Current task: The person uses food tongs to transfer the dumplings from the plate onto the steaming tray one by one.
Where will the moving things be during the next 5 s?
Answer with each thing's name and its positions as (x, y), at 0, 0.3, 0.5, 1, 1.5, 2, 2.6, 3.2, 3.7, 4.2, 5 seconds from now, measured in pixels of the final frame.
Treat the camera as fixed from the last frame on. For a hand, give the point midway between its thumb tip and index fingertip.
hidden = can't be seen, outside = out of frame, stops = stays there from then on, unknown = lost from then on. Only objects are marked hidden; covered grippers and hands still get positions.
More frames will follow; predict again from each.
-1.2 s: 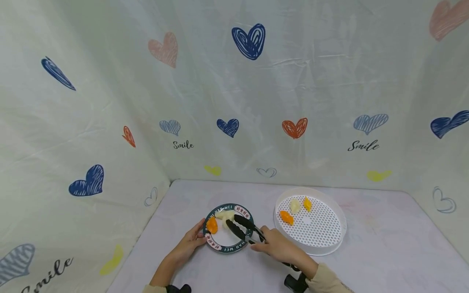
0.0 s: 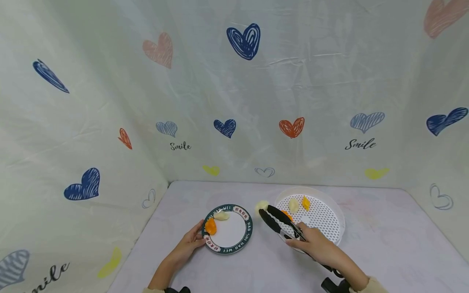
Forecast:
black and steel food tongs: (293, 234) (307, 234) (314, 235) (326, 235) (332, 236) (335, 236) (335, 236) (334, 232) (311, 229) (281, 234) (246, 240)
white dumpling: (262, 207) (275, 204) (282, 204) (295, 208) (301, 210) (303, 214) stops
right hand: (288, 238) (303, 236) (312, 235) (324, 236) (330, 237) (332, 240) (334, 241) (332, 234) (307, 232) (276, 234) (242, 247)

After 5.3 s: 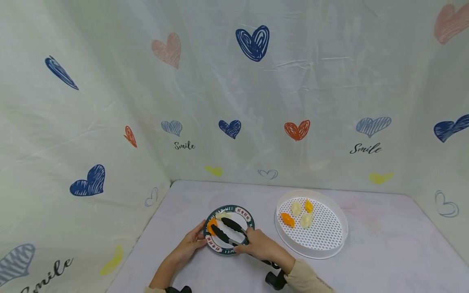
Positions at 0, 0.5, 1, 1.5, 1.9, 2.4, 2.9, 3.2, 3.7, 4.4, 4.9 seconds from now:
black and steel food tongs: (243, 241) (239, 241) (240, 241) (243, 241) (250, 241) (268, 240) (290, 242) (299, 243) (319, 243) (334, 244) (335, 245)
orange dumpling: (212, 226) (212, 226) (214, 224) (216, 223) (221, 220) (236, 217) (255, 216) (265, 215) (285, 214) (300, 216) (299, 223)
right hand: (238, 246) (234, 247) (234, 248) (236, 249) (243, 248) (259, 248) (281, 248) (292, 250) (315, 247) (331, 248) (332, 249)

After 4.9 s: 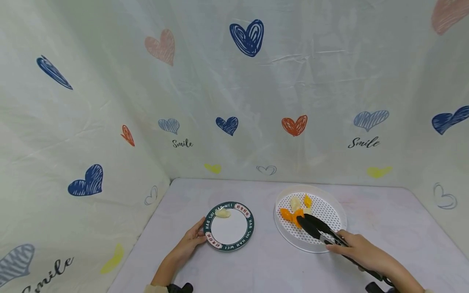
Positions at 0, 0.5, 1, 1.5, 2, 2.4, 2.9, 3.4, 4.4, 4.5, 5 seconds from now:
black and steel food tongs: (334, 240) (339, 240) (339, 239) (339, 234) (325, 224) (306, 221) (282, 222) (262, 226) (247, 227) stops
orange dumpling: (298, 218) (298, 227) stops
right hand: (331, 244) (336, 245) (337, 246) (335, 238) (322, 225) (302, 222) (276, 224) (259, 227) (242, 230) stops

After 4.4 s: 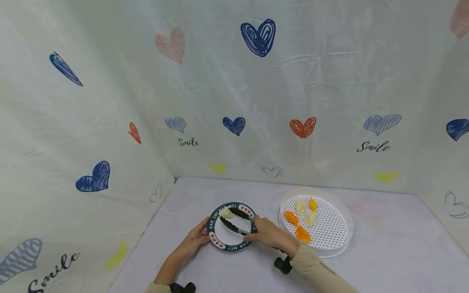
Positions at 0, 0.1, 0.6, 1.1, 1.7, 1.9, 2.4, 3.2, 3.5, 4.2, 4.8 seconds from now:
black and steel food tongs: (251, 229) (251, 229) (252, 228) (251, 227) (255, 229) (260, 232) (270, 236) (289, 241) (304, 243) (332, 245) (350, 244)
white dumpling: (226, 213) (226, 213) (225, 212) (225, 212) (227, 211) (230, 211) (236, 213) (253, 213) (267, 213) (297, 210) (317, 212)
right hand: (246, 231) (246, 231) (245, 231) (246, 233) (250, 233) (255, 235) (263, 240) (282, 246) (296, 248) (327, 249) (347, 248)

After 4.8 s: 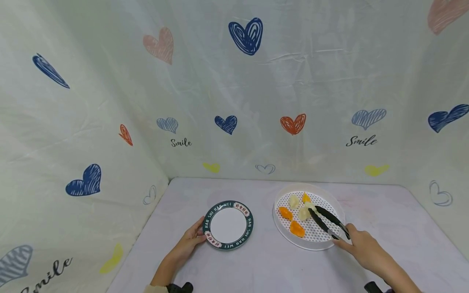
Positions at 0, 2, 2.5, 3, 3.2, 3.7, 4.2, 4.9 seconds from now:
black and steel food tongs: (342, 236) hidden (330, 223) (313, 234) (308, 236) (289, 242) (266, 245) (253, 243)
white dumpling: (310, 207) (320, 208) stops

